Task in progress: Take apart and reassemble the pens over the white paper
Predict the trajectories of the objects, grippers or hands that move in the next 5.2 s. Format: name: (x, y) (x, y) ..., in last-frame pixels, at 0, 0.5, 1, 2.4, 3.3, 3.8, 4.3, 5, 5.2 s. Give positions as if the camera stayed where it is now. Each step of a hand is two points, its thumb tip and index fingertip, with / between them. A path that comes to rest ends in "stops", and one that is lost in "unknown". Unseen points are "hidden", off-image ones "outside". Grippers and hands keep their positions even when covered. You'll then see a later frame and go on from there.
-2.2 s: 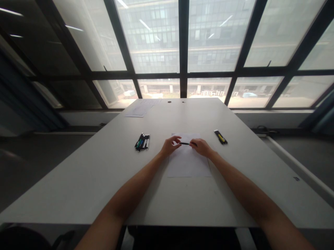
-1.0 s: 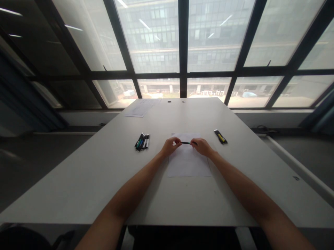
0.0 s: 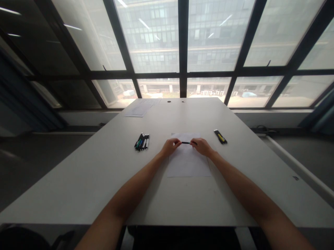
dark green pen: (188, 143) (188, 143) (188, 143) (188, 141) (205, 139) (208, 140) (209, 137) (203, 136) (202, 137)
left hand: (181, 143)/(180, 145) (181, 142)/(181, 146) (181, 142)/(181, 144) (180, 141)/(180, 141) (180, 140)/(182, 142) (180, 141)/(181, 143) (179, 141)/(181, 143) (183, 148)/(184, 147) (184, 151)/(185, 148)
right hand: (190, 144)/(190, 144) (190, 144)/(190, 145) (190, 144)/(190, 145) (190, 142)/(192, 141) (215, 127)/(209, 133) (214, 129)/(213, 136) (212, 127)/(203, 129) (197, 136)/(197, 134) (193, 137)/(195, 139)

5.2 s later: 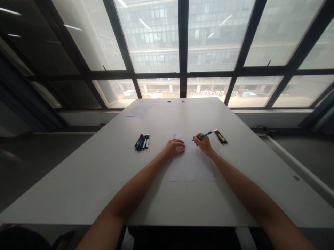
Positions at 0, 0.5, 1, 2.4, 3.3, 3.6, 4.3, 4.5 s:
dark green pen: (202, 137) (199, 139) (198, 139) (195, 140) (196, 138) (200, 134) (218, 130) (217, 133)
left hand: (184, 151)/(185, 148) (185, 151)/(185, 147) (185, 151)/(185, 147) (189, 151)/(189, 147) (186, 148)/(187, 145) (181, 143)/(183, 142) stops
right hand: (193, 137)/(196, 140) (192, 142)/(194, 143) (192, 142)/(193, 144) (195, 143)/(191, 132) (196, 141)/(192, 132) (200, 134)/(201, 125) (216, 128)/(216, 129) (215, 132)/(216, 131)

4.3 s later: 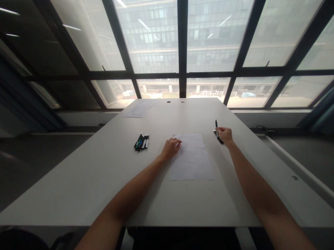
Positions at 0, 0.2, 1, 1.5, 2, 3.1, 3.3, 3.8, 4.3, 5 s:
dark green pen: (217, 130) (217, 133) (214, 135) (214, 135) hidden (216, 138) stops
left hand: (180, 144)/(182, 143) (179, 144)/(182, 143) (180, 144)/(182, 144) (180, 144)/(182, 144) (181, 147)/(183, 145) (179, 145)/(181, 144) (178, 143)/(181, 143) (163, 130)/(164, 130) (147, 137)/(145, 137) (151, 139)/(146, 137)
right hand: (215, 128)/(216, 129) (214, 132)/(215, 131) (213, 136)/(215, 136) (214, 136)/(216, 136) (215, 131)/(215, 133) (197, 144)/(196, 143) (197, 144)/(196, 143) stops

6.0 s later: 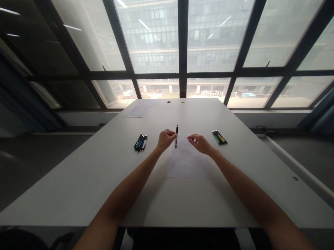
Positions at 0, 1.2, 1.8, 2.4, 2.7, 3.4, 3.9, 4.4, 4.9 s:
black and white pen: (176, 136) (185, 137) stops
right hand: (189, 140)/(187, 139) (194, 137)/(194, 137) stops

